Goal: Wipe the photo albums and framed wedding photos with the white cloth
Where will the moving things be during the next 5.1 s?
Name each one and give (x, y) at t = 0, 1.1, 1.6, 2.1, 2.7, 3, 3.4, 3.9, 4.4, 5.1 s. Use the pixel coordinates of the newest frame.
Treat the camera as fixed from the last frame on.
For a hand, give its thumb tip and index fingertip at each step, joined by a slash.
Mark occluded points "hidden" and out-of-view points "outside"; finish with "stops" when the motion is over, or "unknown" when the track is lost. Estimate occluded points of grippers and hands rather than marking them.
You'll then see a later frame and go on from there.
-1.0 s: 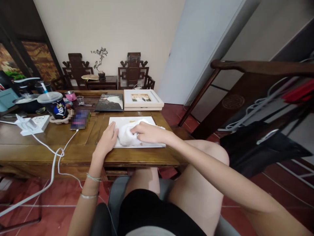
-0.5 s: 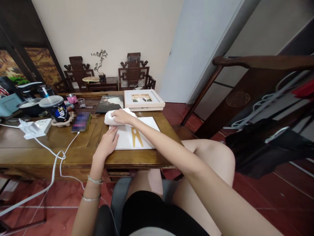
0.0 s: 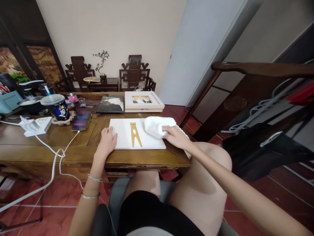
white cloth: (159, 127) (150, 129) (191, 138) (191, 115) (161, 137) stops
white couple wedding photo panel: (136, 134) (131, 129) (164, 114) (132, 130) (111, 134) (111, 128) (107, 117) (110, 108) (112, 103) (114, 103)
dark bride photo panel: (111, 104) (111, 104) (111, 104) (111, 104) (111, 104) (111, 103) (111, 99) (105, 92) (107, 91) (108, 95)
left hand: (116, 134)/(115, 128) (114, 131)/(102, 112) (134, 129)/(131, 123) (115, 142)/(119, 141) (104, 145)/(104, 143) (106, 135)/(102, 135) (105, 126)/(103, 130) (109, 116)/(107, 115) (113, 110)/(114, 110) (108, 95)/(108, 93)
right hand: (167, 136)/(165, 137) (150, 146)/(150, 150) (180, 111)/(177, 112) (183, 120)/(186, 118) (129, 107)/(128, 110) (111, 115)/(111, 107) (110, 105)/(109, 102) (111, 92)/(112, 92) (111, 94)/(111, 93) (114, 97)/(112, 96)

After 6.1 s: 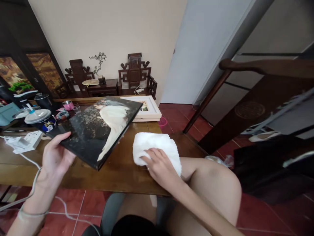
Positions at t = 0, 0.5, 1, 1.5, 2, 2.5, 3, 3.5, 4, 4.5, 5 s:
white cloth: (157, 151) (217, 149) (197, 143) (183, 137) (156, 143) (151, 133) (151, 148) (151, 138) (152, 149) (148, 136) (150, 155)
dark bride photo panel: (100, 128) (113, 150) (124, 168) (125, 161) stops
right hand: (151, 163)/(142, 160) (218, 151)/(227, 143) (205, 142)/(208, 142) (187, 139)/(185, 140) (162, 161)/(146, 154) (156, 148)/(141, 141) (162, 166)/(144, 162) (158, 154)/(144, 151) (163, 167)/(146, 163) (155, 150)/(141, 147) (161, 175)/(144, 173)

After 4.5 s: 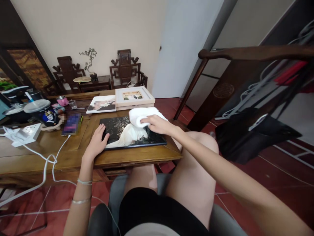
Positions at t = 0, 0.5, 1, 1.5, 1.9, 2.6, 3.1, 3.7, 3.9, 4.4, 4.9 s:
white cloth: (145, 117) (148, 130) (140, 121) (135, 128) (130, 116) (126, 118) (130, 139) (120, 125) (120, 138) (129, 117) (124, 115)
right hand: (152, 126)/(140, 126) (160, 141)/(145, 143) (144, 130)/(132, 130) (141, 138)/(128, 138) (131, 124)/(121, 122) (126, 127)/(116, 126) (134, 153)/(121, 155) (118, 135)/(109, 135) (127, 150)/(115, 155) (129, 124)/(118, 124) (127, 120)/(118, 120)

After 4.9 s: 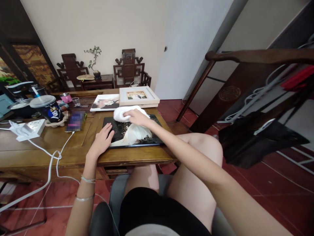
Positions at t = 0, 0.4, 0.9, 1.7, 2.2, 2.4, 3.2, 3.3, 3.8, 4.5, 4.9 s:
white cloth: (129, 113) (154, 124) (149, 116) (159, 136) (149, 115) (158, 133) (150, 115) (153, 122) (150, 124) (150, 141) (138, 113)
right hand: (131, 118)/(122, 118) (164, 135)/(151, 137) (158, 125)/(149, 127) (176, 148)/(164, 151) (155, 125)/(145, 126) (172, 147)/(159, 150) (156, 125)/(147, 125) (162, 134)/(150, 134) (158, 134)/(146, 135) (162, 156)/(147, 158) (141, 122)/(131, 121)

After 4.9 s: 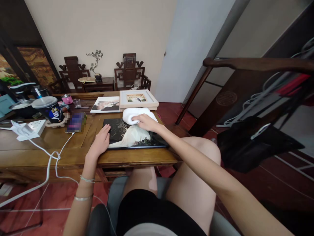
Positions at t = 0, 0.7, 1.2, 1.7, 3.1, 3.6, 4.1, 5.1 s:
white cloth: (137, 115) (138, 135) (134, 119) (137, 135) (121, 131) (138, 123) (117, 118) (146, 117)
left hand: (109, 133)/(112, 127) (109, 133)/(112, 126) (109, 133)/(112, 127) (109, 133)/(112, 127) (103, 125)/(106, 119) (111, 132)/(113, 127) stops
right hand: (141, 124)/(131, 123) (147, 147)/(134, 149) (134, 128)/(124, 127) (144, 147)/(130, 147) (122, 144)/(112, 145) (142, 131)/(131, 131) (120, 122)/(112, 122) (154, 124)/(147, 126)

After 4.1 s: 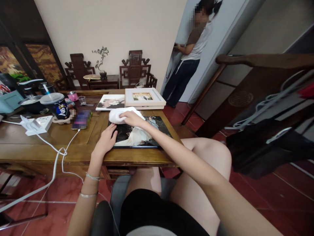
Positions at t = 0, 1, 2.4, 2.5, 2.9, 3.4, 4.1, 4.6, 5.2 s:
white cloth: (123, 115) (153, 116) (157, 118) (160, 126) (164, 134) (157, 117) (151, 121) (150, 133) (139, 114)
right hand: (126, 120)/(118, 120) (162, 124)/(154, 125) (164, 128)/(154, 129) (171, 137)/(160, 139) (180, 146)/(169, 150) (162, 126)/(152, 127) (158, 131)/(147, 131) (156, 147)/(140, 145) (139, 121)/(129, 120)

